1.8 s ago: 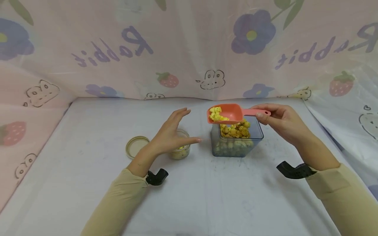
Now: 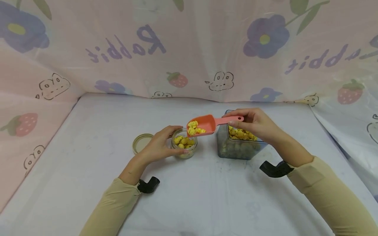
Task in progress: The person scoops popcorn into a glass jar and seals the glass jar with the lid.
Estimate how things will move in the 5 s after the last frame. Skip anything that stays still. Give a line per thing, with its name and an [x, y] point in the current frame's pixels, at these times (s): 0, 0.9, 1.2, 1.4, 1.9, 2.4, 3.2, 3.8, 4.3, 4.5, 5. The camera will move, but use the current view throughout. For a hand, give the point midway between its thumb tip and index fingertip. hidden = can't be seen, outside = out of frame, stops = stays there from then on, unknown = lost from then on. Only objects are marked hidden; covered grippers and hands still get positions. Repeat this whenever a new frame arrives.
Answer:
pink plastic scoop: [209, 124] [207, 128] [206, 129] [205, 130] [207, 130] [207, 130] [219, 123] [237, 117] [250, 115] [253, 116] [261, 115]
left hand: [185, 140] [186, 140] [186, 141] [186, 141] [186, 141] [186, 141] [187, 140] [199, 128] [218, 125] [223, 124] [231, 123]
right hand: [229, 121] [223, 125] [222, 127] [221, 128] [224, 131] [226, 131] [241, 125] [260, 122] [275, 120] [278, 120] [284, 118]

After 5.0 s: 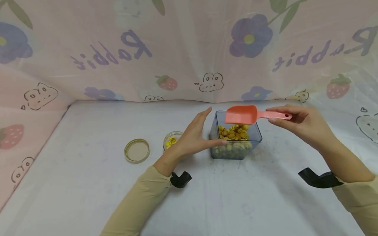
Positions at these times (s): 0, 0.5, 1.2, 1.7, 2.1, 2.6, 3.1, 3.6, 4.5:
pink plastic scoop: [250, 115] [251, 117] [253, 120] [254, 118] [249, 127] [244, 129] [245, 129] [246, 129] [239, 129]
right hand: [272, 117] [273, 115] [270, 116] [270, 115] [263, 121] [259, 125] [263, 127] [264, 127] [256, 128]

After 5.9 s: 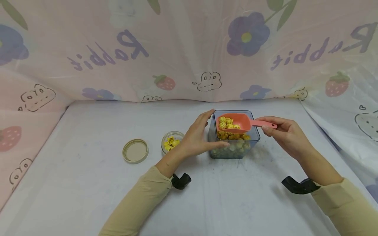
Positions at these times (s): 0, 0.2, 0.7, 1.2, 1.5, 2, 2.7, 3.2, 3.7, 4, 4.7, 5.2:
pink plastic scoop: [242, 123] [242, 121] [232, 119] [219, 119] [211, 121] [202, 124] [197, 128] [196, 131] [197, 130] [195, 131] [201, 125] [213, 118]
left hand: [223, 126] [219, 127] [203, 127] [187, 132] [183, 136] [178, 141] stops
right hand: [263, 125] [263, 124] [254, 121] [240, 119] [232, 120] [221, 122] [215, 125] [212, 127] [212, 127] [210, 127] [219, 123] [234, 117]

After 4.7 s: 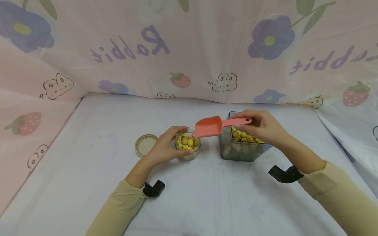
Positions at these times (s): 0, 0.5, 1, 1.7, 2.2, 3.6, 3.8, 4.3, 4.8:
pink plastic scoop: [216, 125] [231, 119] [246, 115] [264, 117] [264, 121] [255, 128] stops
left hand: [191, 141] [194, 139] [198, 137] [195, 138] [193, 139] stops
right hand: [235, 124] [251, 120] [269, 117] [287, 119] [286, 123] [275, 128] [275, 127] [282, 123] [287, 116]

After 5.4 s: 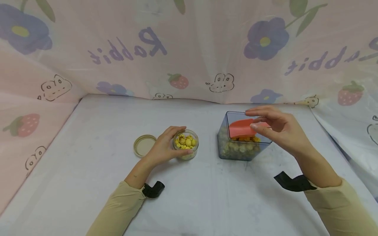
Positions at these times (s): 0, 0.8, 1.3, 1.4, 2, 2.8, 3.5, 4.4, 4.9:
right hand: [254, 124] [214, 138] [201, 139] [199, 139] [195, 138] [194, 140] [192, 143] stops

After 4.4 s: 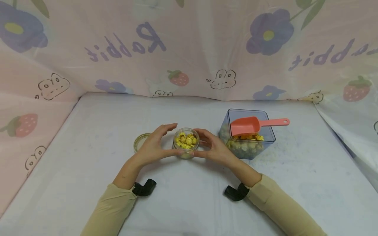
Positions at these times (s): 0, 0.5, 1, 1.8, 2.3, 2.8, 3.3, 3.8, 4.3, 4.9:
round beige jar lid: [144, 144] [144, 144] [147, 145] [146, 145] [147, 144] [152, 141] [158, 140] [159, 139] [161, 135] [166, 132]
left hand: [181, 138] [157, 139] [149, 142] [147, 144] [148, 144] [154, 142] [159, 141] [160, 138] [163, 135] [170, 132]

